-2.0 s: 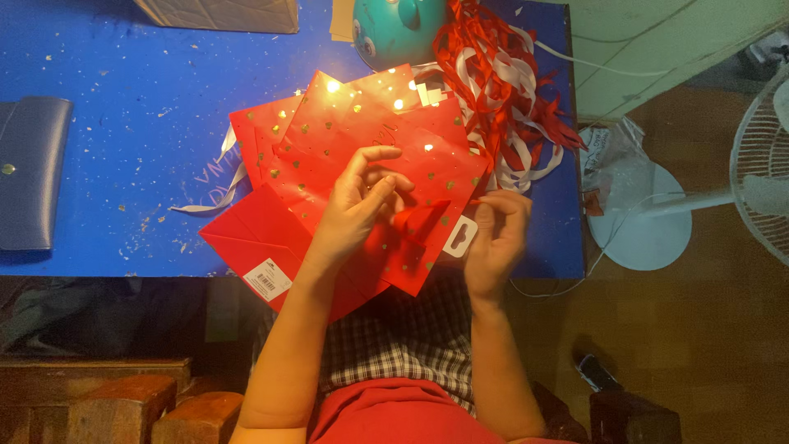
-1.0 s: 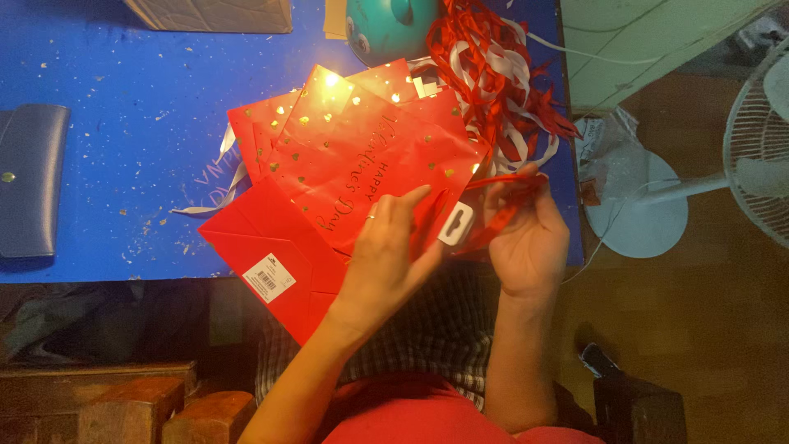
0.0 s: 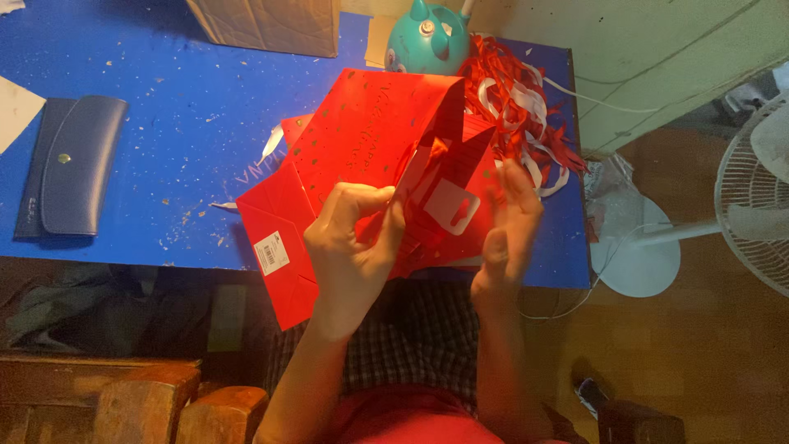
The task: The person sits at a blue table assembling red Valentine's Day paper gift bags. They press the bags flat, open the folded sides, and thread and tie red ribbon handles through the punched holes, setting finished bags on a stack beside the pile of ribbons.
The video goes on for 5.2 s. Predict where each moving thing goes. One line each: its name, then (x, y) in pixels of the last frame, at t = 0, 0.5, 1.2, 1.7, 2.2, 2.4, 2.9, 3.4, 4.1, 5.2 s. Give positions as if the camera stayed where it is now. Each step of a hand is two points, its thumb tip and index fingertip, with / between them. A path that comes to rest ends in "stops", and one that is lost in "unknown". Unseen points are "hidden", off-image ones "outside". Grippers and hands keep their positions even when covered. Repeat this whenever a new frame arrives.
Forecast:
red Valentine's gift bag with red handles: (376, 148) (382, 151) (364, 145) (362, 111) (229, 91) stops
red Valentine's gift bag with white handles: (286, 241) (286, 241) (286, 241) (286, 241) (322, 234) (326, 233) (347, 214) (369, 203) (367, 198) (370, 194)
red ribbon handle: (458, 196) (420, 171) (420, 169) (437, 123) (285, 86) stops
red satin ribbon: hidden hidden hidden hidden hidden hidden hidden hidden (443, 139) (718, 317)
left hand: (398, 199)/(387, 197) (410, 214)/(404, 206) (412, 206)/(406, 197) (429, 247)/(425, 226) (439, 262)/(433, 214) (441, 265)/(439, 227) (434, 244)/(420, 203) (456, 224)/(438, 180) (422, 193)/(436, 195) (468, 223)/(446, 159)
right hand: (495, 232)/(514, 174) (440, 248)/(436, 239) (447, 221)/(507, 147) (459, 134)/(480, 82) (326, 56)/(345, 13) (325, 106)/(321, 63) (413, 172)/(424, 137) (476, 104)/(478, 114) (450, 235)/(440, 221) (776, 323)/(780, 311)

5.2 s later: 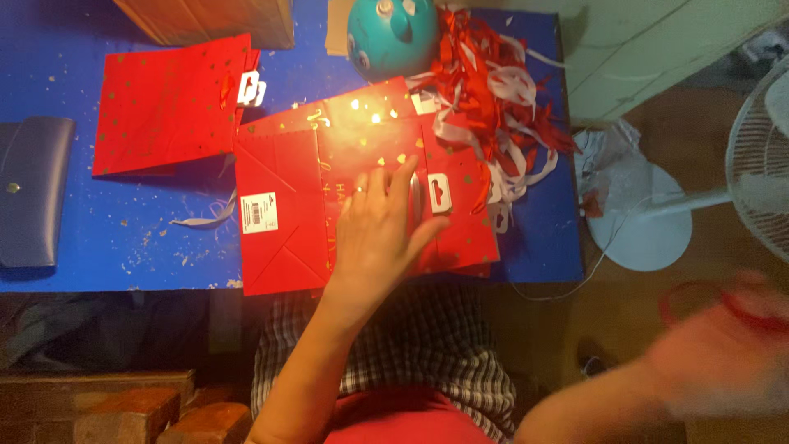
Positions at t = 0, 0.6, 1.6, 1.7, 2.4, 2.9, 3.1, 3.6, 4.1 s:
red Valentine's gift bag with white handles: (330, 203) (320, 210) (332, 204) (295, 183) (218, 100) stops
red Valentine's gift bag with gold hearts: (462, 216) (462, 216) hidden hidden (387, 210) (345, 231) (343, 232) (344, 234) (337, 237)
red ribbon handle: hidden hidden hidden hidden (481, 177) (427, 221) (428, 226) (430, 226) (426, 220)
red satin ribbon: (721, 306) hidden hidden hidden hidden (460, 311) (460, 311) (460, 311) hidden
left hand: (443, 224)/(413, 157) (361, 232)/(337, 167) (438, 301)/(443, 293) (433, 306)/(442, 306) (449, 264)/(447, 201) (401, 312)/(387, 244) (429, 256)/(413, 221) (424, 242)/(425, 242) (416, 224)/(419, 202)
right hand: (784, 316)/outside (468, 222)/(465, 221) (465, 208)/(461, 194) (446, 189)/(443, 174) (509, 155)/(505, 145) (448, 205)/(443, 205) (437, 208)/(443, 204) (457, 212)/(451, 207) (425, 251)/(436, 216)

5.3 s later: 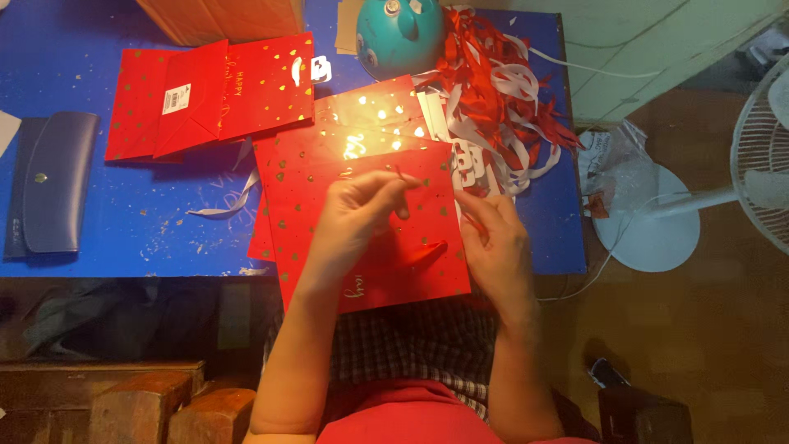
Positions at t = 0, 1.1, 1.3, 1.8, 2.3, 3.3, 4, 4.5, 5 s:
red ribbon handle: (413, 257) (407, 270) (407, 268) (407, 271) (406, 230) (416, 233) (416, 252) (410, 253) (410, 251)
left hand: (395, 183)/(412, 188) (413, 192)/(408, 221) (407, 191)/(405, 219) (405, 197)/(411, 218) (355, 182)/(381, 195) (422, 208)/(410, 175) (427, 209)/(421, 206) (422, 203)/(418, 211) (420, 201)/(416, 215)
right hand: (466, 223)/(459, 193) (433, 214)/(431, 201) (462, 192)/(460, 190) (439, 225)/(433, 199) (453, 208)/(454, 190) (450, 218)/(447, 200) (442, 206)/(445, 192) (431, 216)/(435, 203) (433, 218)/(436, 203)

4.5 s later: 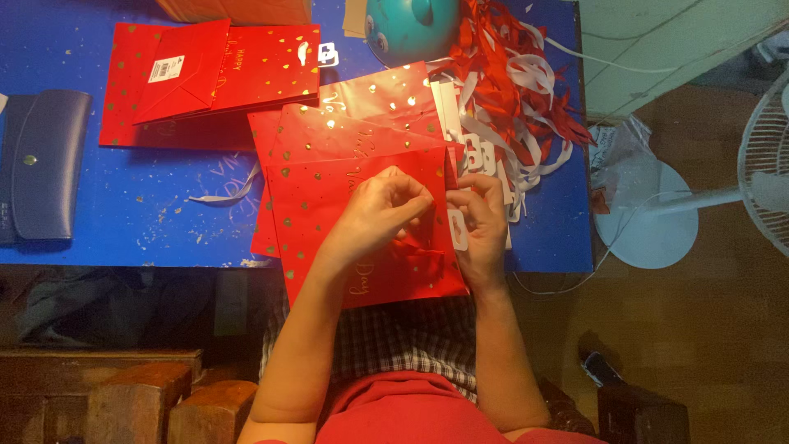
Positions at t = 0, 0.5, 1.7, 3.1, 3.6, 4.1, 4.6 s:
red ribbon handle: (417, 249) (417, 247) (419, 219) (425, 216) (437, 227) (493, 198) (491, 205)
left hand: (431, 197)/(425, 205) (429, 195)/(423, 209) (371, 189)/(407, 186) (399, 206)/(426, 203) (416, 213)/(418, 212) (471, 268)/(451, 193) (444, 242)/(438, 194)
right hand: (439, 211)/(443, 197) (440, 213)/(444, 197) (476, 191)/(471, 187) (466, 200)/(467, 191) (459, 213)/(459, 203) (533, 196)/(522, 192) (549, 244)/(549, 205)

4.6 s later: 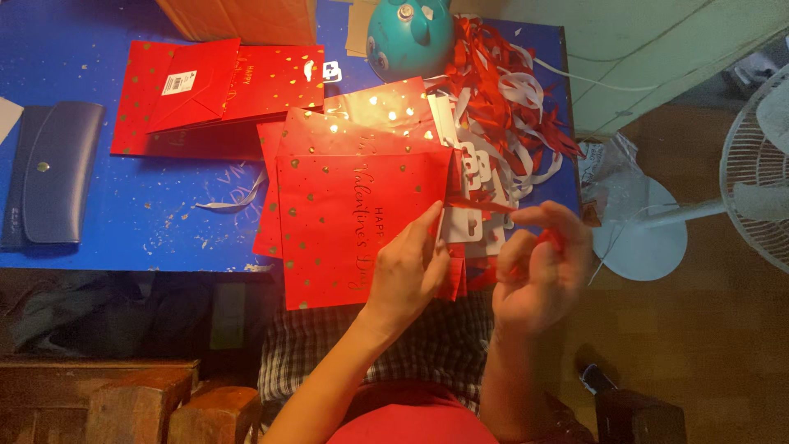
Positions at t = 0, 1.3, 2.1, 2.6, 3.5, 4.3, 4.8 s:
red Valentine's gift bag with gold hearts: (366, 229) (349, 203) (384, 179) (396, 155) (247, 85) stops
red ribbon handle: (487, 207) hidden hidden (470, 180) (330, 78) (324, 67) (324, 67)
long red satin ribbon: hidden hidden hidden hidden (393, 158) (398, 122) (398, 122)
red satin ribbon: hidden hidden hidden (439, 294) (439, 294) (454, 274) (451, 264)
left hand: (443, 246)/(436, 200) (385, 257)/(386, 212) (402, 249)/(407, 239) (385, 232)/(382, 211) (305, 145)/(223, 113) (464, 249)/(449, 229) (449, 244)/(446, 236)
right hand: (543, 243)/(542, 206) (468, 231)/(461, 197) (453, 216)/(451, 238) (462, 204)/(453, 231) (490, 208)/(457, 198) (527, 216)/(488, 171) (487, 245)/(452, 192)

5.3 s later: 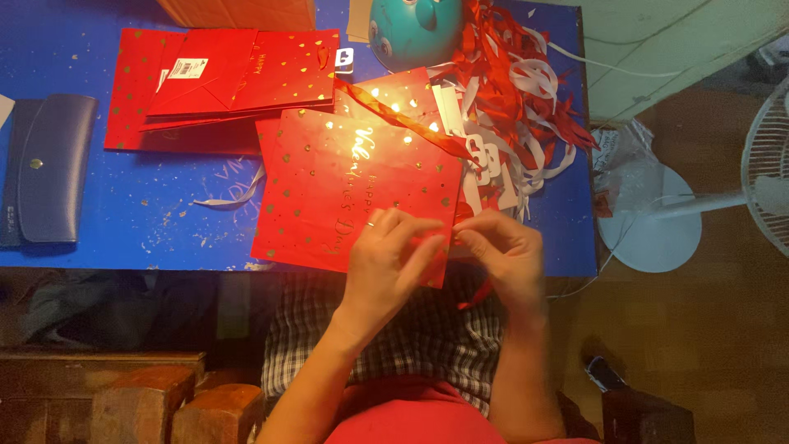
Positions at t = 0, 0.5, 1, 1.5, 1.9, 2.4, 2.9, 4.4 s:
red satin ribbon: (475, 290) (475, 241) (425, 239) (422, 240) (425, 240) (407, 230) (393, 218) (301, 278)
left hand: (442, 241)/(438, 224) (431, 244)/(418, 217) (413, 226)/(414, 229) (411, 238)/(409, 224) (417, 237)/(421, 225) (393, 216)/(396, 207) (384, 210)/(388, 211) (245, 266)/(255, 231)
right hand: (463, 235)/(460, 229) (483, 218)/(486, 213) (431, 236)/(432, 228) (428, 238)/(432, 229) (433, 239)/(438, 230) (434, 239)/(432, 227) (435, 240)/(435, 234) (439, 231)/(437, 230)

